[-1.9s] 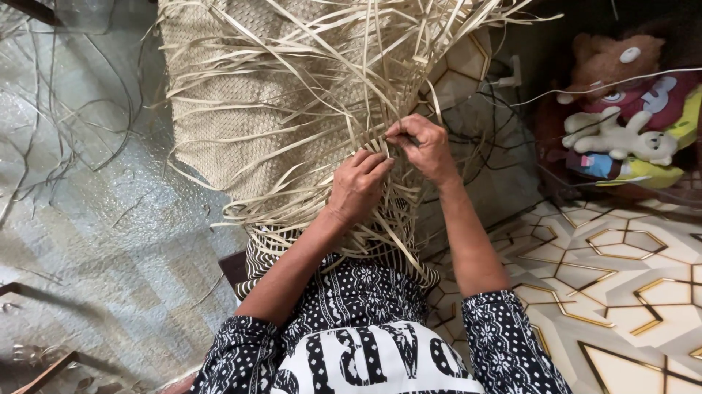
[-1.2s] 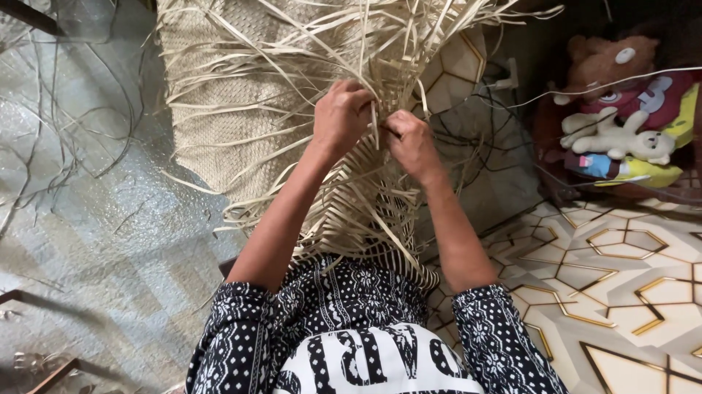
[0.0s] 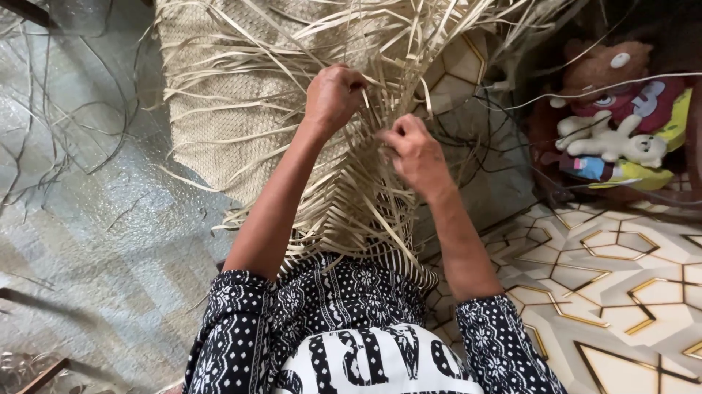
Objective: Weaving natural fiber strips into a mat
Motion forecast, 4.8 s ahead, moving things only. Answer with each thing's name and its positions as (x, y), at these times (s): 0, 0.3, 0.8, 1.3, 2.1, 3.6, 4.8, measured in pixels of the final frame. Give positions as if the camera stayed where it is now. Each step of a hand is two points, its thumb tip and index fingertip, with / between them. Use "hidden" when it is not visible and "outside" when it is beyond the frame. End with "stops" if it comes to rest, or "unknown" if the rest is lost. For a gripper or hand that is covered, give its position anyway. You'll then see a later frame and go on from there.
left hand: (359, 88)/(368, 84) (360, 92)/(355, 72) (344, 142)/(328, 129) (336, 155)/(335, 157) (346, 159)/(346, 154) (346, 155)/(350, 156) (348, 148)/(350, 151)
right hand: (380, 154)/(379, 135) (339, 184)/(346, 179) (303, 201)/(298, 196) (291, 209)/(289, 203) (344, 136)/(348, 138) (354, 168)/(354, 168) (356, 166)/(361, 160)

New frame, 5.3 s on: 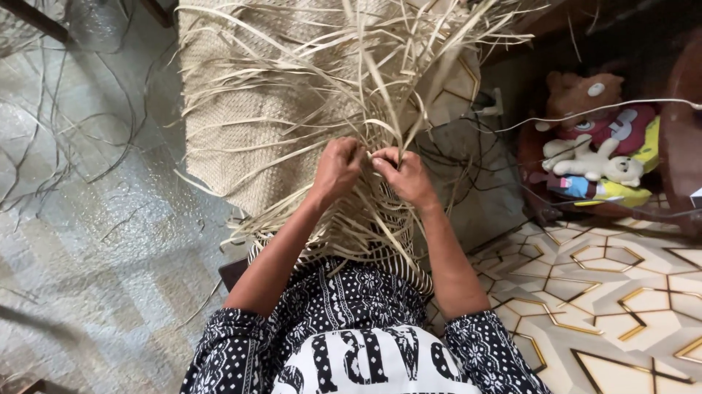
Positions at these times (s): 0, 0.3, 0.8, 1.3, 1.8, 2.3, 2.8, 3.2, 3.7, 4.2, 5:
left hand: (364, 153)/(357, 159) (370, 157)/(368, 153) (365, 154)/(366, 149) (368, 151)/(365, 150) (374, 151)/(370, 157) (369, 159)/(369, 164) (366, 148)/(369, 148) (373, 147)/(371, 151) (373, 148)/(372, 147) (368, 147)/(372, 148) (374, 145)/(376, 151)
right hand: (373, 163)/(369, 158) (366, 147)/(364, 148) (369, 144)/(365, 133) (382, 155)/(387, 156) (372, 164)/(373, 157) (369, 136)/(375, 144) (367, 150)/(373, 142) (376, 156)/(383, 154) (368, 133)/(374, 125) (366, 134)/(379, 130) (382, 147)/(382, 147)

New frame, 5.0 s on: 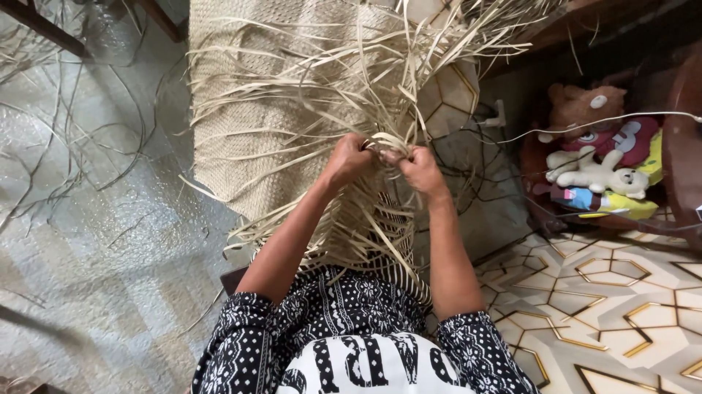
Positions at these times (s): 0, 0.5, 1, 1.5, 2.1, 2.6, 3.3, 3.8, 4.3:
left hand: (375, 158)/(377, 163) (374, 154)/(374, 158) (379, 159)/(381, 158) (370, 153)/(369, 156) (358, 153)/(353, 157) (376, 172)/(381, 165) (365, 164)/(366, 162) (365, 167)/(367, 159) (228, 17)/(227, 31)
right hand: (383, 159)/(382, 159) (379, 140)/(385, 135) (379, 134)/(381, 128) (379, 156)/(385, 153) (365, 152)/(373, 133) (405, 173)/(421, 148) (590, 279)/(682, 298) (370, 196)/(373, 181) (361, 190)/(391, 164)

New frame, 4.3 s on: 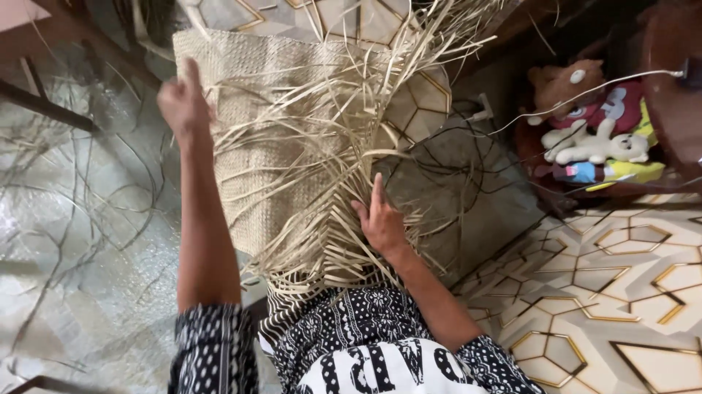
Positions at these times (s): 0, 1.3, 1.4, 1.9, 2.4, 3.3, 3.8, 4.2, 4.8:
partly woven straw mat with loose fiber strips: (303, 151) (300, 154) (300, 155) (296, 154) (294, 155) (284, 177) (285, 166) (278, 162) (272, 165)
left hand: (204, 73)/(206, 84) (362, 175)/(352, 185) (358, 169)/(349, 180) (356, 169)/(343, 162) (359, 164)/(347, 175) (353, 164)/(337, 182) (297, 225)/(295, 231) (338, 183)/(328, 187) (325, 196)/(328, 194)
right hand: (349, 203)/(374, 173) (355, 163)/(357, 162) (355, 159)/(356, 160) (359, 157)/(358, 156) (354, 167)/(355, 169) outside (336, 163)/(328, 154) (346, 172)/(345, 168) (310, 170)/(313, 169)

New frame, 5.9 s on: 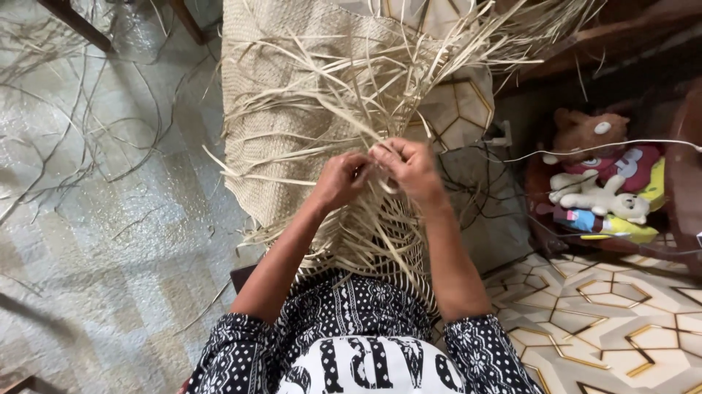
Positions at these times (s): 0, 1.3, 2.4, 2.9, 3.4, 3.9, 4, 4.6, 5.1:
left hand: (374, 172)/(375, 167) (376, 167)/(371, 170) (380, 163)/(376, 168) (377, 160)/(377, 162) (379, 166)/(378, 165) (373, 162)/(371, 164) (375, 159)/(373, 163) (378, 157)/(379, 153) (379, 161)/(374, 161)
right hand: (373, 153)/(373, 160) (371, 138)/(376, 150) (383, 158)/(393, 159) (381, 169)/(386, 162) (386, 151)/(387, 154) (368, 148)/(378, 146) (373, 156)/(387, 156) (385, 162)/(393, 183) (374, 136)/(382, 141)

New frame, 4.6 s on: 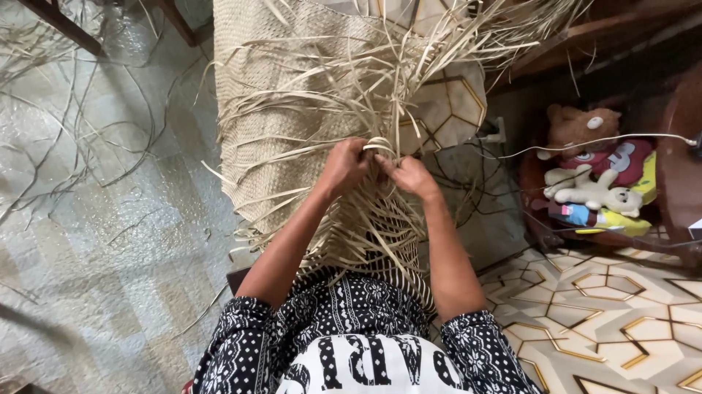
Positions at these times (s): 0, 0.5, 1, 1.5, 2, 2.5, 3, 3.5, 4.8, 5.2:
right hand: (377, 162)/(385, 182) (364, 136)/(373, 141) (371, 147)/(375, 138) (372, 140)/(378, 137) (374, 149)/(378, 141) (378, 138)/(378, 128) (375, 165)/(378, 162) (372, 133)/(383, 122) (381, 170)/(385, 173) (374, 145)/(378, 145)

